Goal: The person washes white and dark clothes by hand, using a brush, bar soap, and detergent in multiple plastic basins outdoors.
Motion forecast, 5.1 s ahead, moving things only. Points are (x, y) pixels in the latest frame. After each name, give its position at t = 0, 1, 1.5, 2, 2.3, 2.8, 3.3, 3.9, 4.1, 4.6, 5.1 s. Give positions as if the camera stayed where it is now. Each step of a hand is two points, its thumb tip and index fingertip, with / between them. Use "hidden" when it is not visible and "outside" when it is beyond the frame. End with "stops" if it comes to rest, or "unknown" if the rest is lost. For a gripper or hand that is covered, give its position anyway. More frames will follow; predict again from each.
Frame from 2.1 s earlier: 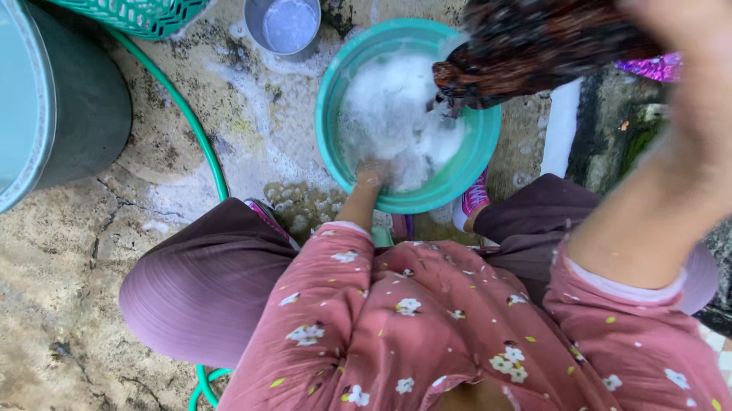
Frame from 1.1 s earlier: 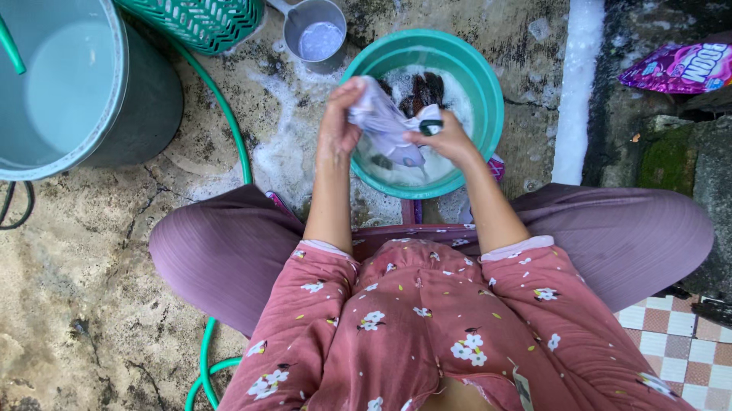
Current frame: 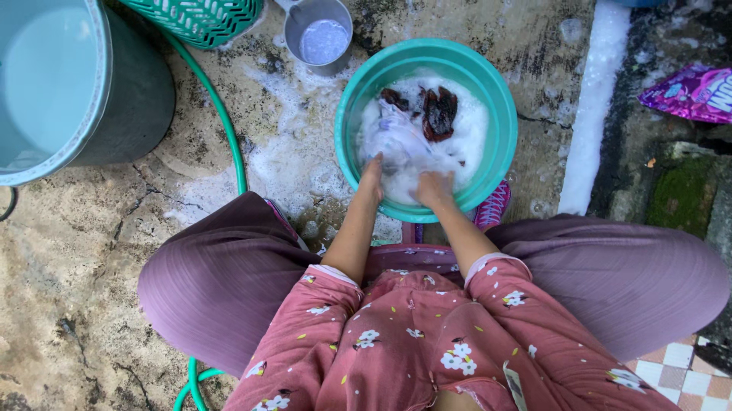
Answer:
white printed garment with dark trim: (398, 143) (397, 132) (312, 49) (296, 8) (323, 32) (383, 159) (407, 155) (404, 144) (382, 156) (424, 163) (388, 152)
left hand: (380, 153)/(384, 157) (371, 89)/(391, 97) (309, 16)/(305, 19) outside outside (389, 142)/(398, 146) (390, 147)/(395, 161) (364, 127)/(369, 131) (341, 115)/(355, 122) (377, 160)/(358, 141) (360, 123)/(365, 126)
right hand: (410, 195)/(423, 180) (423, 112)/(423, 107) (385, 122)/(398, 110) (397, 105)/(399, 101) (370, 112)/(372, 69) (375, 133)/(385, 132) (421, 118)/(431, 122) (436, 115)/(422, 125) (399, 155)/(397, 154) (482, 90)/(469, 98) (420, 176)/(430, 114)

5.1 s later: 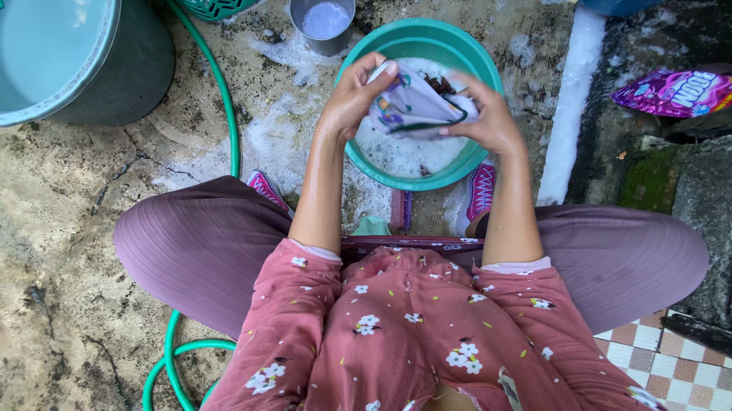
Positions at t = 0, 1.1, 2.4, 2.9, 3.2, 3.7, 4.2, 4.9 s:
white printed garment with dark trim: (415, 105) (395, 146) (398, 112) (388, 123) (401, 128) (376, 109) (394, 122) (400, 100)
left hand: (394, 70)/(396, 77) (373, 144)/(372, 142) (396, 149)/(394, 138) (383, 168)/(382, 162) (407, 138)/(399, 137) (369, 108)/(373, 104) (377, 100)/(392, 105) (340, 92)/(354, 94)
right hand: (441, 133)/(458, 71) (412, 155)/(408, 132) (425, 150)/(424, 133) (414, 166)/(411, 142) (399, 170)/(397, 143) (369, 104)/(367, 100) (422, 96)/(417, 91) (476, 54)/(463, 70)

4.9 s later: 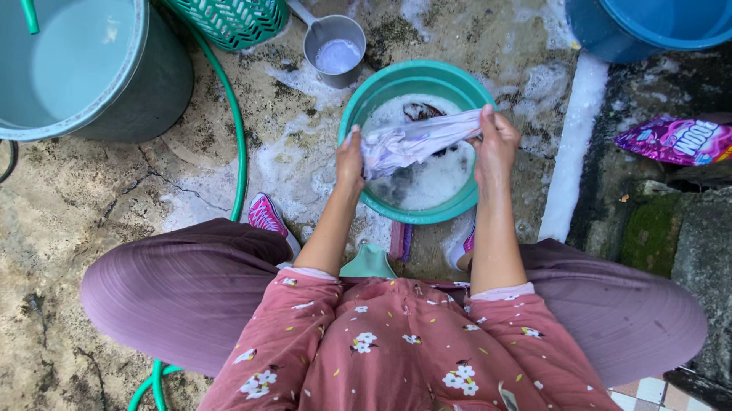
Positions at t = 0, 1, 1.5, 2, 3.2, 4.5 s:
white printed garment with dark trim: (414, 142) (431, 137) (419, 168) (377, 206) (425, 149) (393, 130)
left hand: (357, 128)/(370, 130) (404, 118)/(392, 127) (424, 166)/(413, 171) (424, 179)/(409, 177) (393, 138)/(396, 128) (341, 107)/(346, 94)
right hand: (490, 108)/(477, 122) (474, 114)/(477, 115) (449, 139)/(443, 140) (375, 218)/(370, 204) (439, 191)/(442, 140) (582, 92)/(601, 98)

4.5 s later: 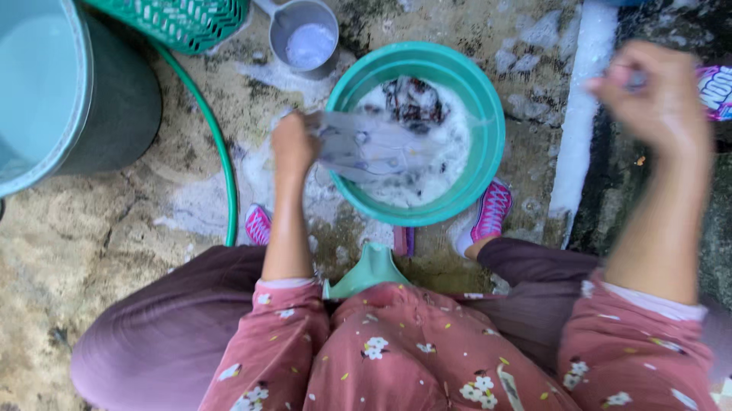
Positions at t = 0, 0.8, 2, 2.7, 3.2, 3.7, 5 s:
white printed garment with dark trim: (372, 146) (355, 159) (399, 183) (420, 165) (402, 165) (403, 177) (408, 170)
left hand: (310, 131)/(313, 116) (288, 134)/(299, 124) (386, 167)/(391, 163) (385, 144)/(397, 158) (380, 170)/(385, 171) (382, 169)/(390, 167) (392, 171)/(390, 167)
right hand: (580, 84)/(604, 89) (464, 118)/(491, 84) (417, 193)/(416, 184) (457, 145)/(468, 141) (428, 203)/(436, 173) (425, 191)/(431, 192) (403, 193)/(414, 182)

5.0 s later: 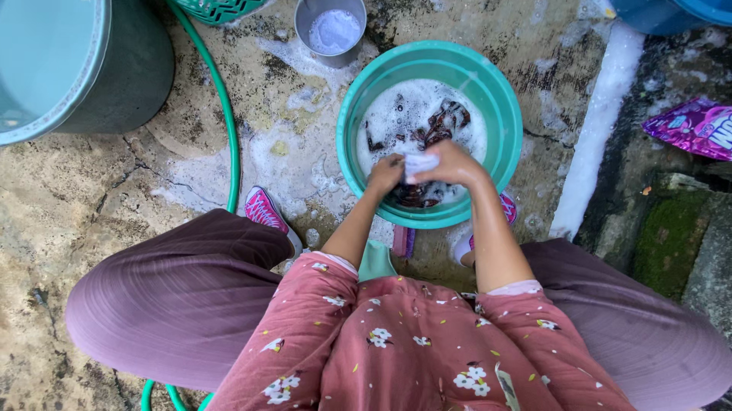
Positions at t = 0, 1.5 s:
white printed garment with dark trim: (419, 164) (407, 152)
left hand: (401, 166)/(398, 162) (392, 151)/(382, 146)
right hand: (414, 185)/(426, 175) (409, 151)/(402, 146)

